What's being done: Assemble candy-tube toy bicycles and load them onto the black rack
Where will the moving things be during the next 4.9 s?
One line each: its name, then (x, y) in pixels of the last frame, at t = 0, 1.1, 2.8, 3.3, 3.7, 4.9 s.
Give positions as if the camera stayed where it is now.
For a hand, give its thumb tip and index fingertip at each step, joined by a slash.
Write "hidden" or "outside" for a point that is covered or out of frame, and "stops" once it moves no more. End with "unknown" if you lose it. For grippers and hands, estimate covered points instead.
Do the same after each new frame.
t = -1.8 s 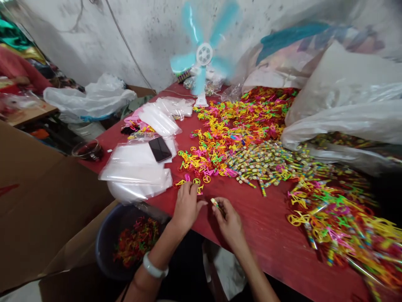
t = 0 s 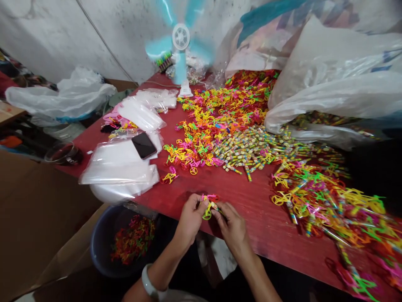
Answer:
yellow and pink toy bicycle: (170, 175) (179, 177) hidden hidden hidden hidden
candy tube: (248, 174) (248, 174) (248, 174) (240, 198) (224, 194) (224, 200)
yellow and pink toy bicycle: hidden hidden hidden (201, 183) (201, 183) (206, 194)
left hand: (211, 199)/(208, 205) (177, 182)/(180, 178) (194, 170)/(193, 161) (193, 174)/(195, 168) (190, 167)/(190, 166) (211, 195)/(210, 199)
right hand: (214, 209)/(209, 204) (256, 183)/(251, 174) unknown

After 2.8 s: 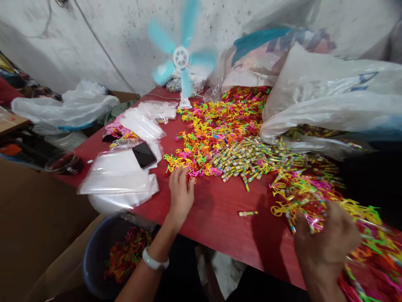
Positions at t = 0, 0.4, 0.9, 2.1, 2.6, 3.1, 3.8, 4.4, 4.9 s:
candy tube: (247, 213) (240, 208) (224, 203) (224, 210) (229, 215) (222, 228) (219, 218) (258, 208) hidden
yellow and pink toy bicycle: hidden (201, 193) (201, 193) (206, 204) (217, 212) (212, 213) (214, 213) (247, 203) hidden
pink toy bicycle piece: hidden hidden hidden hidden hidden hidden hidden (207, 193) (199, 192)
left hand: (194, 179)/(192, 170) (193, 183)/(195, 177) (190, 177)/(190, 175) (210, 205)/(209, 209) (212, 212)/(215, 210) (213, 208)/(208, 206) (211, 211)/(212, 207) (208, 204)/(207, 193) (196, 195)/(199, 190)

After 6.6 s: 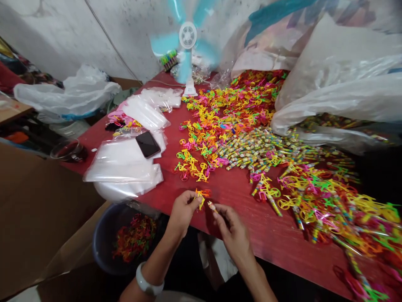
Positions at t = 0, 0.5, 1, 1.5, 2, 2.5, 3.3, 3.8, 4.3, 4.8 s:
candy tube: (212, 207) (214, 207) (220, 210) (236, 198) (229, 204) (229, 212) hidden hidden hidden hidden
yellow and orange toy bicycle: (202, 197) (209, 200) (214, 205) (218, 189) (220, 198) (222, 206) hidden hidden hidden hidden
yellow and pink toy bicycle: hidden hidden hidden hidden hidden hidden (200, 181) (203, 189) (218, 199) (217, 198)
candy tube: hidden hidden hidden hidden hidden hidden (255, 176) (248, 180) (223, 193) (227, 204)
left hand: (204, 198)/(202, 201) (205, 201)/(207, 204) (217, 206)/(216, 207) (214, 188)/(212, 187) (218, 197)/(218, 199) (218, 206)/(219, 209) (195, 186)/(203, 183) (204, 192)/(201, 188) (219, 199)/(220, 198) (216, 198)/(217, 202)
right hand: (217, 212)/(213, 206) (219, 210)/(212, 208) (231, 214)/(223, 209) (240, 199)/(236, 196) (234, 210)/(228, 203) (232, 214)/(223, 213) (271, 189)/(268, 181) (250, 182)/(249, 182) (223, 201)/(224, 200) (231, 210)/(228, 203)

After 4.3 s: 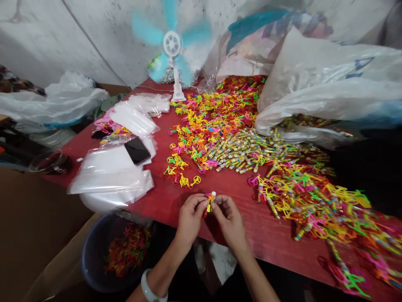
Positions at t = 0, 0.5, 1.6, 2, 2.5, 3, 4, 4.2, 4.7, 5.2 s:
yellow and pink toy bicycle: (209, 202) (208, 202) (218, 202) hidden hidden hidden hidden hidden hidden hidden
candy tube: (214, 195) (217, 207) (227, 206) hidden hidden hidden hidden hidden hidden hidden
yellow-wheeled toy bicycle piece: (196, 180) (196, 180) (196, 180) (198, 186) (162, 191) hidden hidden hidden hidden hidden
yellow toy bicycle: (184, 180) (184, 180) (184, 180) (184, 180) (184, 180) (178, 212) hidden hidden hidden hidden
candy tube: hidden hidden hidden hidden (240, 174) (206, 188) (196, 189) (197, 192) (202, 200) (207, 204)
yellow and green toy bicycle: hidden hidden hidden hidden (170, 172) (170, 172) (170, 172) (170, 172) (188, 188) (193, 191)
left hand: (209, 202)/(210, 201) (207, 202)/(208, 205) (208, 200)/(209, 200) (194, 188)/(197, 186) (161, 196)/(163, 197) (175, 218)/(182, 219) (170, 184)/(173, 179) (150, 205)/(157, 206) (184, 193)/(183, 187) (189, 193)/(189, 193)
right hand: (213, 203)/(215, 202) (222, 212)/(218, 205) (235, 209)/(228, 203) (256, 180)/(250, 169) (242, 174)/(240, 173) (207, 188)/(205, 187) (198, 194)/(190, 182) (190, 199)/(177, 189) (204, 204)/(200, 194) (208, 206)/(204, 201)

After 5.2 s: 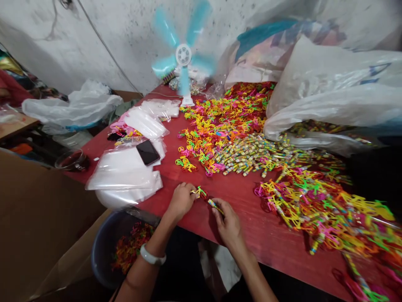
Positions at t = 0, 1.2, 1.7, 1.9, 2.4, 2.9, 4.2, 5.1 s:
candy tube: (214, 206) (223, 210) hidden hidden hidden hidden hidden hidden
yellow and green toy bicycle: (200, 193) (217, 207) hidden hidden hidden hidden hidden hidden
yellow and orange toy bicycle: (185, 164) (185, 164) (187, 174) (183, 183) (182, 185) (187, 175) (210, 205) hidden
candy tube: hidden hidden hidden hidden hidden (232, 182) (218, 206) hidden
left hand: (196, 195)/(196, 194) (214, 207)/(213, 209) (187, 179)/(193, 174) (180, 187)/(188, 181) (178, 186)/(182, 178) (183, 177)/(187, 176) (208, 204)/(207, 210) (183, 182)/(180, 181)
right hand: (215, 208)/(211, 202) (228, 211)/(223, 213) (274, 184)/(269, 174) (290, 177)/(294, 176) (248, 173)/(241, 160) (235, 183)/(230, 180) (221, 210)/(214, 204) (234, 191)/(232, 190)

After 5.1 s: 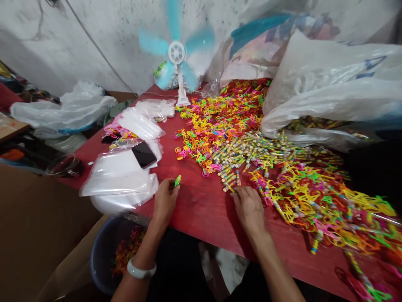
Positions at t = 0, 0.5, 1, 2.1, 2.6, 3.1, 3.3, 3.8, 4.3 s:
green toy bicycle: (177, 181) (204, 203) (206, 202) hidden hidden hidden hidden hidden hidden
candy tube: (231, 190) (216, 205) (217, 208) hidden hidden hidden hidden hidden hidden
black plastic rack: hidden hidden hidden hidden outside outside (308, 214) (215, 218) (241, 240)
green toy bicycle with candy tube: hidden hidden hidden hidden hidden hidden (382, 177) (310, 178) (260, 198)
left hand: (181, 185)/(178, 183) (205, 198)/(202, 202) (203, 202)/(204, 207) (164, 162)/(167, 162) unknown
right hand: (233, 191)/(231, 190) (213, 205)/(214, 204) (215, 209)/(213, 206) unknown

